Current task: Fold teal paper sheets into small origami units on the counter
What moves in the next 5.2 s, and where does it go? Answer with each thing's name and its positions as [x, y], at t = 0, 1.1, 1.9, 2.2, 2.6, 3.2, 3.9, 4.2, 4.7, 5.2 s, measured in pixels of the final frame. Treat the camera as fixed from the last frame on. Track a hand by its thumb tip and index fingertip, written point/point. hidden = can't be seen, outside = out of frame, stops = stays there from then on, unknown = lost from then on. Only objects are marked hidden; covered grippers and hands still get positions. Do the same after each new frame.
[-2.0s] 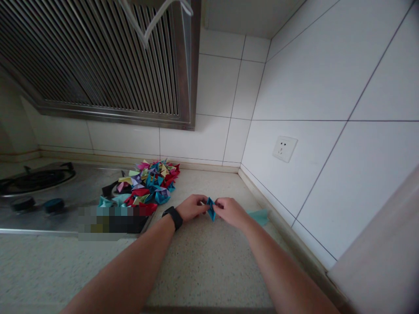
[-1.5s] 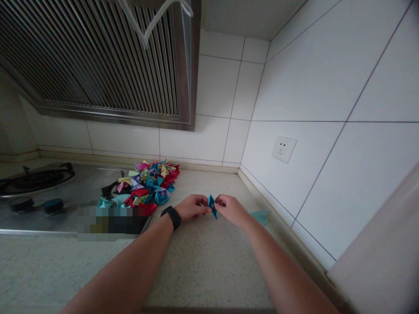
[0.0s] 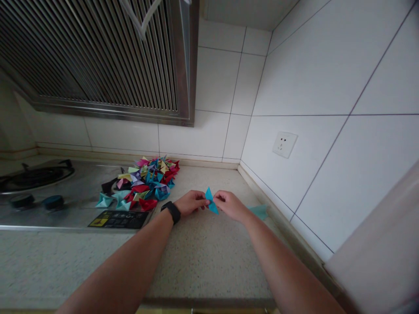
right hand: [214, 200]/[214, 204] [213, 195]/[214, 202] [214, 192]/[215, 201] [214, 192]/[215, 202] [214, 195]/[216, 204] [214, 198]/[216, 205] stops

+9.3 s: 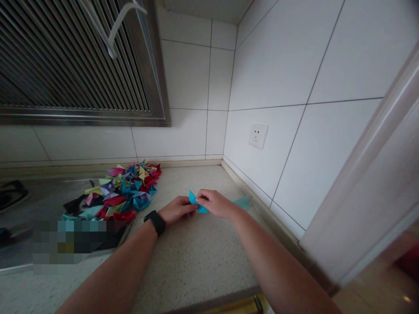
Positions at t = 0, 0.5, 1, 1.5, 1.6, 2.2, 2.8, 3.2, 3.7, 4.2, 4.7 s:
folded teal origami paper: [196, 203] [196, 201] [197, 203] [195, 199] [196, 200] [194, 198] [194, 196] [193, 195] [191, 193] [195, 198] [196, 203]
left hand: [198, 206]/[196, 212] [197, 206]/[195, 211] [197, 206]/[195, 211] [198, 204]/[196, 209] [197, 202]/[197, 208] [197, 204]/[196, 209] [197, 203]/[194, 210] [196, 201]/[195, 206] [194, 196]/[193, 194] [196, 202]/[193, 203] [195, 197]/[193, 199]
right hand: [196, 201]/[199, 204] [196, 199]/[199, 203] [196, 199]/[199, 205] [196, 199]/[201, 206] [196, 198]/[200, 205] [194, 195]/[199, 205] [195, 192]/[196, 204] [200, 194]/[204, 200] [201, 197]/[202, 197] [197, 198]/[198, 200] [198, 202]/[197, 204]

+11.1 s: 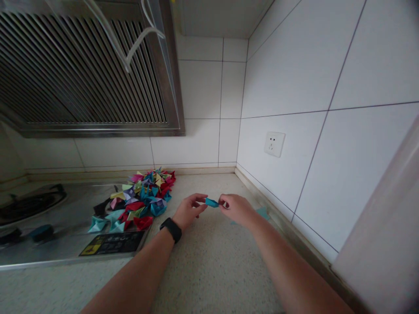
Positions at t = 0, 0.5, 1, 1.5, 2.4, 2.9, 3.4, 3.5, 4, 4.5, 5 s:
folded teal origami paper: [211, 202] [207, 201] [211, 203] [211, 206] [209, 214] [208, 214] stops
left hand: [207, 206]/[207, 198] [205, 203]/[205, 201] [209, 206]/[209, 206] [209, 207]/[207, 208] [206, 215]/[205, 215] [204, 217]/[205, 216] [203, 218]/[205, 220] [203, 218]/[205, 220] [203, 219]/[204, 220] [201, 217]/[202, 219] [200, 218]/[200, 218]
right hand: [221, 206]/[220, 206] [220, 205]/[219, 203] [213, 206]/[213, 206] [213, 206]/[213, 209] [213, 214]/[215, 217] [215, 217]/[212, 216] [212, 220]/[213, 220] [213, 220]/[213, 219] [215, 218]/[215, 219] stops

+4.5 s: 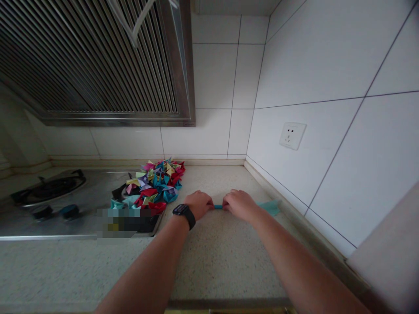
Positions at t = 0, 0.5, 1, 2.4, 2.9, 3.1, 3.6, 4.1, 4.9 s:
folded teal origami paper: [218, 207] [218, 207] [221, 207] [220, 209] [221, 203] [222, 200] stops
left hand: [212, 206]/[213, 208] [211, 207]/[211, 207] [216, 206]/[215, 206] [217, 210]/[218, 208] [219, 203]/[219, 201] [219, 199]/[216, 200] [221, 198]/[220, 199] [219, 196]/[219, 202] [221, 199]/[218, 208]

